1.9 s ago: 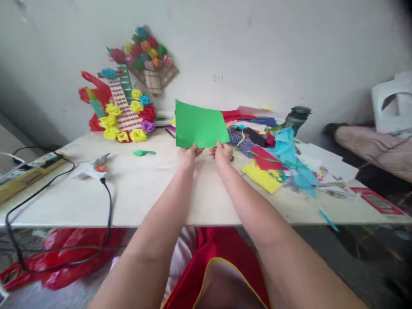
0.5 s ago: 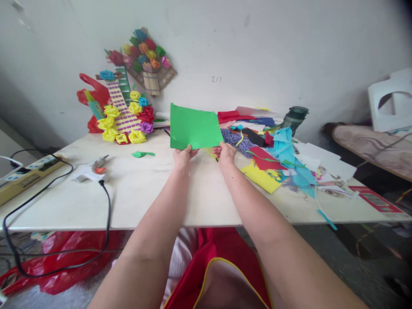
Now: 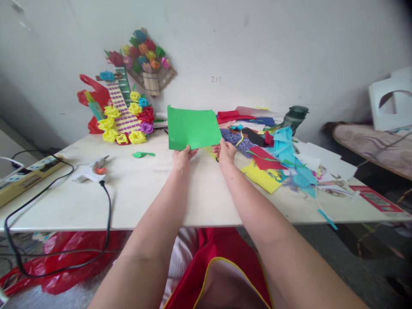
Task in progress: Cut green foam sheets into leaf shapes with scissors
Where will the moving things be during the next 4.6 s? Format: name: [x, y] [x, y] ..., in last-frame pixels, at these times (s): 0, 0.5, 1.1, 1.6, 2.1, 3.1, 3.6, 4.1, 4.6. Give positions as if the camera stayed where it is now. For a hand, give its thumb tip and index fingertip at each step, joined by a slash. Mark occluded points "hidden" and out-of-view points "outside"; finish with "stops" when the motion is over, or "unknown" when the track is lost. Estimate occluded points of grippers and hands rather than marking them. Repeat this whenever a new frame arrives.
large green foam sheet: [194, 129] [202, 124] [203, 122] [204, 124] [204, 124] [204, 124] [204, 122] [199, 121] [191, 129]
left hand: [191, 146]/[188, 142] [197, 144]/[195, 143] [203, 146]/[201, 149] [196, 143]/[195, 147] [185, 144]/[187, 141] [177, 145]/[181, 142] [199, 143]/[198, 148] [196, 141]/[196, 145] [194, 142]/[192, 143]
right hand: [220, 139]/[219, 145] [203, 144]/[202, 152] [202, 146]/[203, 152] [201, 145]/[202, 152] [201, 147]/[201, 153] [202, 146]/[202, 153] [202, 145]/[201, 152] [204, 144]/[204, 151] [208, 144]/[209, 148]

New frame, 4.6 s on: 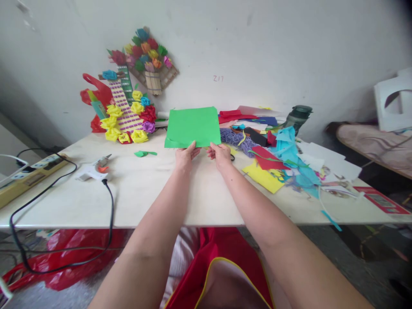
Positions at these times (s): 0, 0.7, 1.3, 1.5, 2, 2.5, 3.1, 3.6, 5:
large green foam sheet: [192, 128] [189, 124] [189, 121] [189, 120] [181, 122] [177, 126] [174, 126] [188, 123] [172, 124]
black-handled scissors: [232, 157] [232, 157] [232, 157] [232, 157] [232, 157] [220, 151] [221, 146] [216, 147] [212, 153]
left hand: [196, 141]/[194, 142] [197, 143]/[195, 143] [199, 144]/[196, 143] [199, 143]/[196, 142] [193, 142]/[191, 141] [189, 143]/[188, 141] [187, 142]/[185, 139] [198, 144]/[197, 143] [190, 143]/[188, 139]
right hand: [210, 143]/[211, 147] [208, 142]/[209, 147] [205, 143]/[206, 147] [207, 142]/[208, 146] [219, 145]/[218, 148] [223, 157]/[223, 153] [216, 145]/[217, 147] [208, 142]/[211, 140] [206, 153]/[209, 157]

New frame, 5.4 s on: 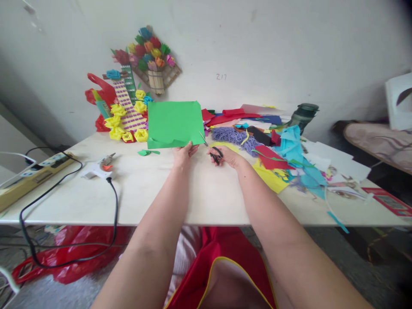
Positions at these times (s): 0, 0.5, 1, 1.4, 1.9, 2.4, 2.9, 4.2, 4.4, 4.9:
large green foam sheet: [176, 124] [175, 123] [175, 123] [174, 123] [174, 124] [174, 126] [174, 125] [182, 125] stops
left hand: [192, 142]/[191, 138] [192, 141]/[190, 140] [192, 141]/[190, 139] [192, 142]/[190, 140] [192, 142]/[190, 139] [191, 142]/[189, 139] [191, 143]/[189, 138] [188, 141]/[185, 143] stops

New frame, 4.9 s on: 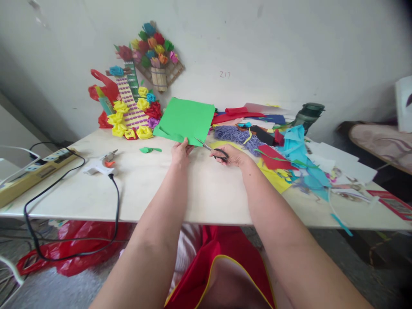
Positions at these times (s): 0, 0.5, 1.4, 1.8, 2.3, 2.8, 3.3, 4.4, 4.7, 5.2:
large green foam sheet: [187, 121] [189, 120] [192, 119] [194, 121] [195, 122] [197, 122] [200, 123] [200, 136] stops

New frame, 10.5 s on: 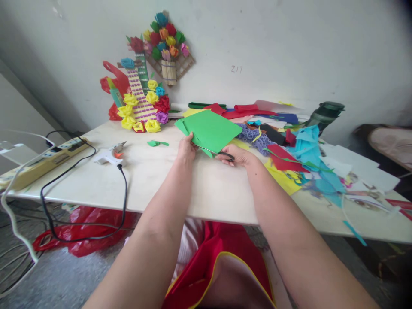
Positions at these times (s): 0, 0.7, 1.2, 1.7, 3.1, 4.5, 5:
large green foam sheet: [209, 130] [208, 130] [200, 126] [196, 128] [201, 134] stops
slender green foam leaf cutout: hidden hidden [202, 166] [202, 166] [203, 160] [213, 141] [211, 141]
left hand: [193, 133]/[194, 132] [193, 133]/[195, 131] [190, 130]/[192, 132] [191, 133]/[193, 131] [200, 133]/[203, 138] [213, 144]/[211, 138] [212, 144]/[211, 142]

